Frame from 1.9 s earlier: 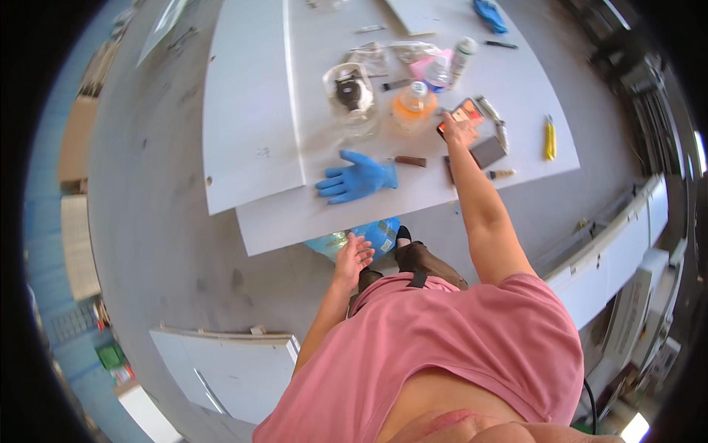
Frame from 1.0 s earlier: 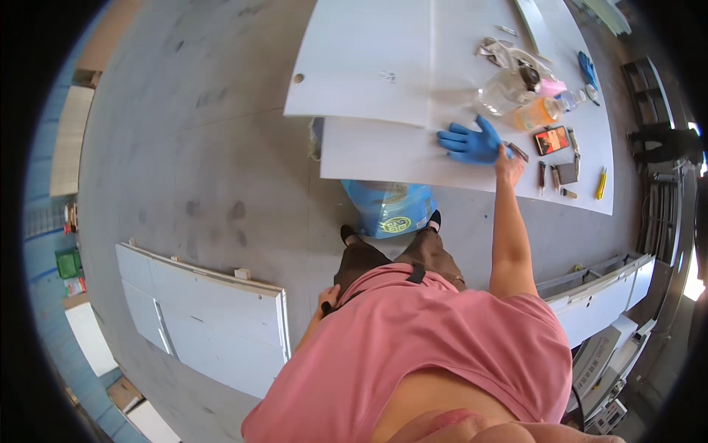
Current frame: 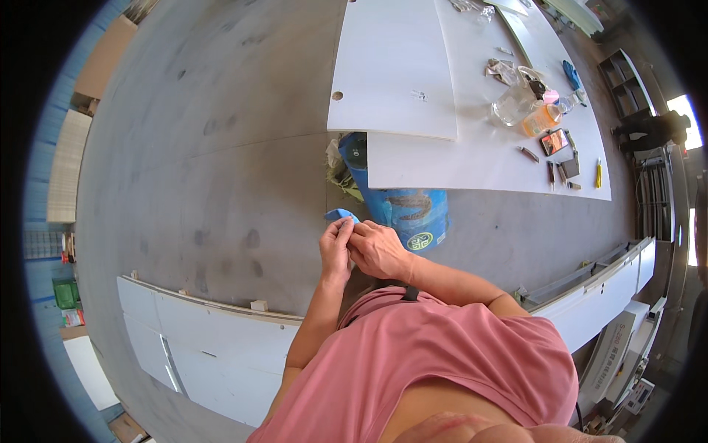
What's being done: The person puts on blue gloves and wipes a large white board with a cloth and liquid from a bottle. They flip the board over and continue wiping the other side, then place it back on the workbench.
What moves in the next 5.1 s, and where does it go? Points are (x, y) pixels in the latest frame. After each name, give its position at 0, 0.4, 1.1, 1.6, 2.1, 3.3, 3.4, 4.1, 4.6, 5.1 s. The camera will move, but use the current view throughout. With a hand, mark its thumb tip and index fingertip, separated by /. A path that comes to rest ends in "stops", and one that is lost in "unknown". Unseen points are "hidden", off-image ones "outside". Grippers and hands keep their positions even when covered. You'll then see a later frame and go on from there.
left hand: (347, 217)/(351, 216) (303, 209)/(309, 215) (253, 168)/(250, 149) (240, 81)/(240, 70) (257, 34)/(258, 26) outside outside outside outside outside
right hand: (350, 248)/(350, 238) (308, 237)/(307, 230) (267, 158)/(262, 160) (249, 91)/(252, 96) (250, 25)/(252, 23) outside outside outside outside outside

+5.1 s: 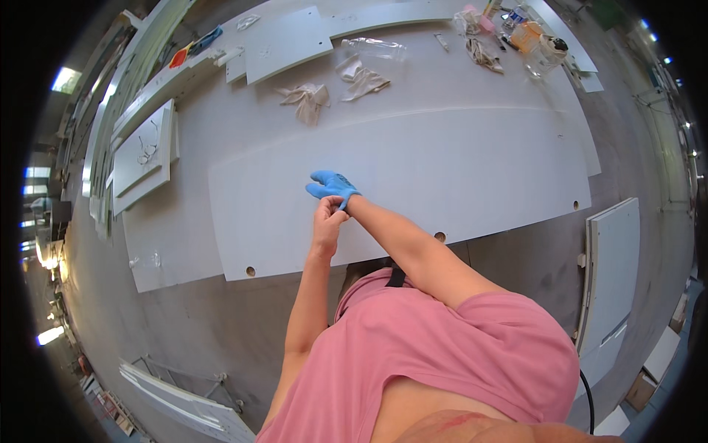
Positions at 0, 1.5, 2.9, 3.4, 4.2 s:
large white board with round holes: (409, 177) (409, 177) (417, 179) (408, 170) (463, 154)
crumpled beige wiping cloth: (306, 100) (308, 96) (324, 87) stops
left hand: (341, 211)/(342, 201) (323, 119)/(317, 97) (374, 139)/(356, 125) (333, 131)/(316, 120) (516, 146)/(508, 124)
right hand: (308, 188)/(314, 175) (384, 150)/(396, 128) (510, 224)/(496, 229) (487, 201)/(480, 208) (530, 199)/(528, 200)

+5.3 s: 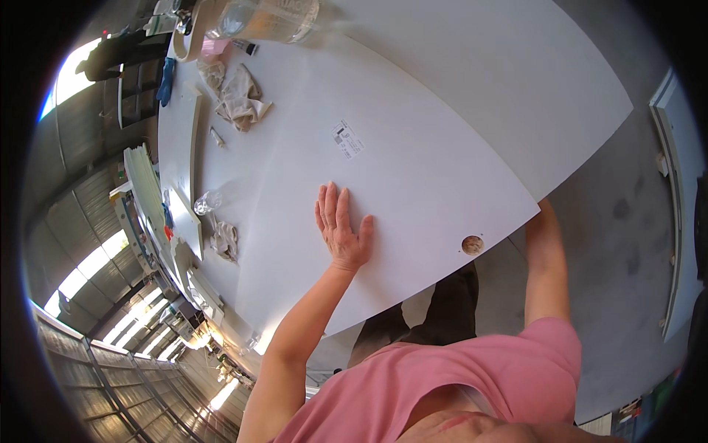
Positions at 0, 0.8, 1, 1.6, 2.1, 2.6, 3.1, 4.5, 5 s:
handful of white plastic caps: hidden hidden hidden hidden hidden (508, 192) (528, 214) (253, 68) (253, 68)
left hand: (368, 215)/(342, 189) (362, 216)/(341, 189) (360, 216)/(339, 190) (358, 211)/(338, 186) (355, 203)/(336, 179) (352, 198)/(333, 175) (367, 193)/(347, 170) (388, 204)/(366, 179) (327, 199)/(350, 196)
right hand: (513, 160)/(515, 156) (512, 179)/(514, 173) (509, 178)/(512, 172) (500, 165)/(503, 160) (487, 155)/(489, 156) (526, 184)/(529, 182) (555, 220)/(555, 206) (245, 51)/(247, 60) (323, 236)/(323, 226)

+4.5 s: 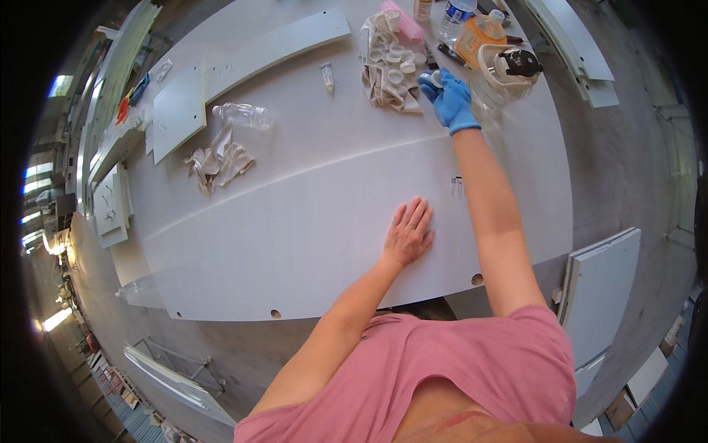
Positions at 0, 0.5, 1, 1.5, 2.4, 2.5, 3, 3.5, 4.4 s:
round white plastic cap: hidden hidden (405, 274) (476, 271) (477, 269) (477, 267) (477, 278) stops
round white plastic cap: hidden hidden (399, 245) (376, 252) (368, 255) (363, 254) (362, 254) (299, 304) (294, 297)
left hand: (431, 231)/(429, 208) (394, 203)/(412, 211) (403, 238)/(412, 240) (377, 249)/(381, 243) (370, 252)/(372, 246) (364, 251)/(365, 246) (362, 250)/(362, 244) (298, 298)/(297, 297) (291, 297)/(297, 303)
right hand: (441, 68)/(429, 70) (409, 229)/(405, 222) (408, 271)/(407, 263) (478, 265)/(487, 262) (477, 262)/(471, 265) (475, 261)/(470, 269) (436, 268)/(458, 254) (525, 306)/(538, 308) (378, 270)/(389, 252)

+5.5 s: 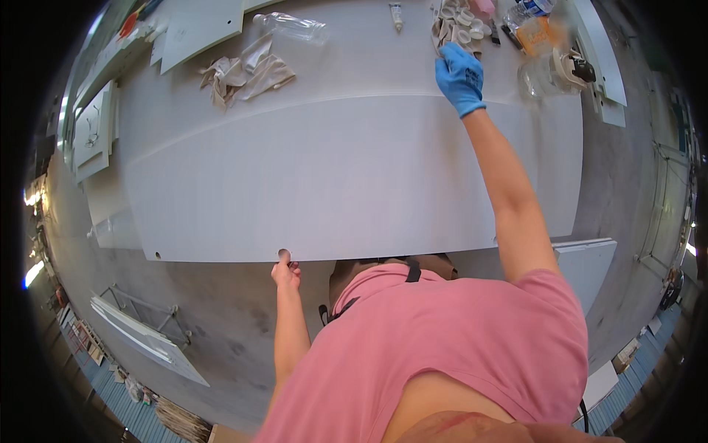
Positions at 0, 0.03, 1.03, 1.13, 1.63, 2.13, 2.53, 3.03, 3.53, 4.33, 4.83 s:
round white plastic cap: (283, 255) (284, 253) (296, 249) (297, 247) hidden hidden hidden hidden hidden hidden (269, 255)
round white plastic cap: hidden hidden (371, 89) (310, 143) (191, 266) (163, 260) (170, 250) (169, 250) (163, 252) (152, 257) (152, 257)
left hand: (285, 248)/(285, 256) (286, 248)/(285, 256) (300, 245)/(296, 253) (295, 244)/(283, 254) (206, 254)/(209, 254) (170, 252)/(173, 255) (176, 244)/(178, 252) (176, 242)/(180, 248) (167, 236)/(158, 245) (167, 302)/(181, 305) (153, 238)/(152, 232)
right hand: (446, 58)/(449, 57) (449, 50)/(451, 48) (385, 90)/(382, 83) (333, 137)/(329, 132) (209, 262)/(202, 259) (207, 216)/(197, 206) (210, 215)/(199, 205) (212, 215)/(201, 204) (212, 215)/(202, 204) (218, 218)/(209, 206) (191, 219)/(187, 205)

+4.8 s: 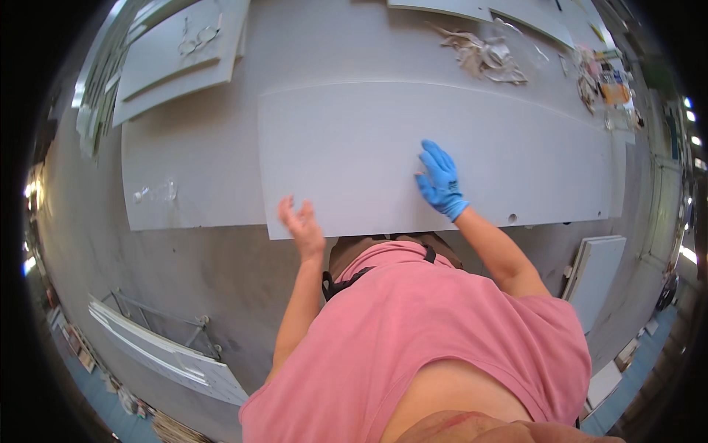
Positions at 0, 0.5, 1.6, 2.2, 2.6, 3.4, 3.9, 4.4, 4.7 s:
crumpled beige wiping cloth: (469, 51) (469, 51) (492, 126) (451, 146) (442, 162) (375, 163) (349, 161) (340, 156) (341, 159)
clear plastic bottle with white cap: (158, 193) (158, 193) (158, 193) (158, 193) (158, 193) (164, 191) (203, 179) (302, 212) (307, 210)
left hand: (309, 203)/(294, 197) (393, 203)/(364, 168) (412, 162)/(388, 152) (443, 139)/(440, 134) (422, 162)/(418, 162) (172, 173)/(156, 197) (230, 172)/(216, 164) (333, 200)/(336, 199) (333, 196)/(338, 206)
right hand: (419, 175)/(420, 156) (475, 115)/(484, 99) (514, 117)/(497, 108) (495, 147)/(463, 136) (451, 155)/(438, 147) (382, 153)/(377, 147) (357, 145)/(351, 141) (358, 141)/(344, 140) (364, 148)/(345, 149)

